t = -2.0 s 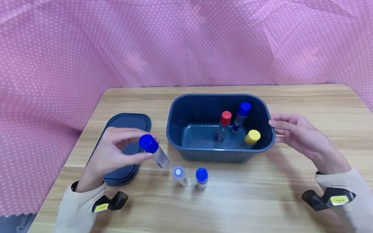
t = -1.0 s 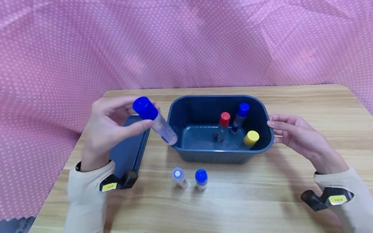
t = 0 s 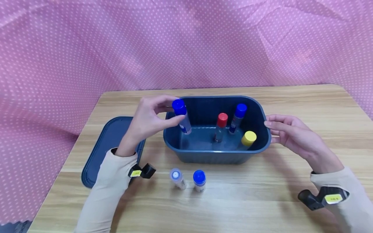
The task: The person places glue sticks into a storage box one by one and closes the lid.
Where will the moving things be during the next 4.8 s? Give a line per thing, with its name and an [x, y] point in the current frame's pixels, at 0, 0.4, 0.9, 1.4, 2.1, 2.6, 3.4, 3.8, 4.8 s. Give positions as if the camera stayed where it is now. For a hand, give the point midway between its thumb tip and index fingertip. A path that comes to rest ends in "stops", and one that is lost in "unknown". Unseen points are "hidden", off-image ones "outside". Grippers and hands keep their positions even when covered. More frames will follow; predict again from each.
blue-capped glue stick: [182, 116] [188, 120] [189, 121] stops
left hand: [179, 112] [186, 114] [190, 118] [189, 117] [186, 111] [171, 134] [176, 176] stops

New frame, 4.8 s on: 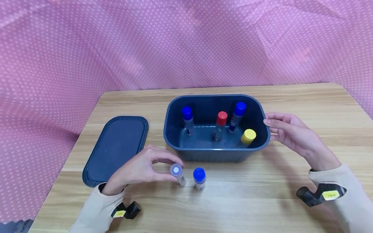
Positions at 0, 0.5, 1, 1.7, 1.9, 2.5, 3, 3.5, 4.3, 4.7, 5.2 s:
clear-topped glue stick: [178, 175] [178, 175] [178, 174] [175, 167] [175, 166] [171, 161] [171, 152] [173, 130] [188, 137] stops
left hand: [177, 173] [178, 174] [178, 173] [174, 166] [174, 164] [170, 158] [169, 144] [169, 120] [189, 137] stops

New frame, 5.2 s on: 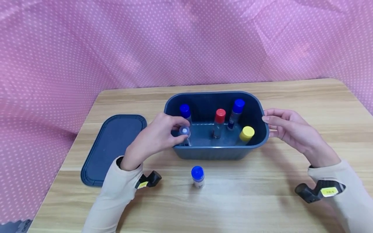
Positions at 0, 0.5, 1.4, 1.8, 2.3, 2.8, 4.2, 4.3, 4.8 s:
blue-capped glue stick: [198, 177] [198, 177] [198, 177] [198, 177] [198, 177] [198, 175] [196, 176] [197, 174] [200, 168]
left hand: [186, 133] [187, 131] [183, 126] [188, 158] [197, 174] [199, 176] [198, 174] [198, 173] [201, 166]

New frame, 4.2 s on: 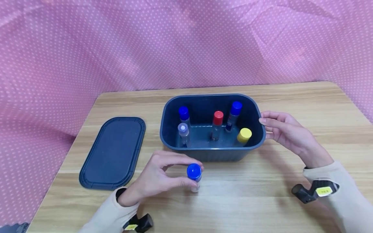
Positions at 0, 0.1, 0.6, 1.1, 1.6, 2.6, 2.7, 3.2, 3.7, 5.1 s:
blue-capped glue stick: [195, 177] [195, 175] [199, 169] [203, 162] [198, 146] [197, 123] [198, 122] [201, 122] [202, 123] [202, 129]
left hand: [197, 174] [197, 173] [199, 166] [204, 156] [196, 136] [194, 110] [195, 110] [200, 112] [200, 115] [203, 122]

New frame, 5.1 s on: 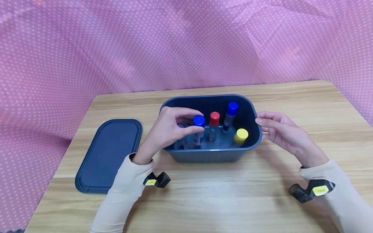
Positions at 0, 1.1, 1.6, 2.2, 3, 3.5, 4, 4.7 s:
left hand: [200, 123] [199, 128] [199, 129] [199, 127] [198, 123] [198, 124] [194, 119] [118, 136]

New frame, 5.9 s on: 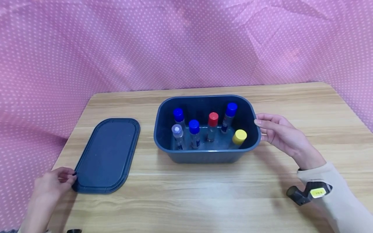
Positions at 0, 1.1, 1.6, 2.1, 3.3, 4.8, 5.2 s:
dark blue box lid: [107, 155] [107, 154] [103, 147] [98, 138] [111, 113] [154, 94] [162, 95]

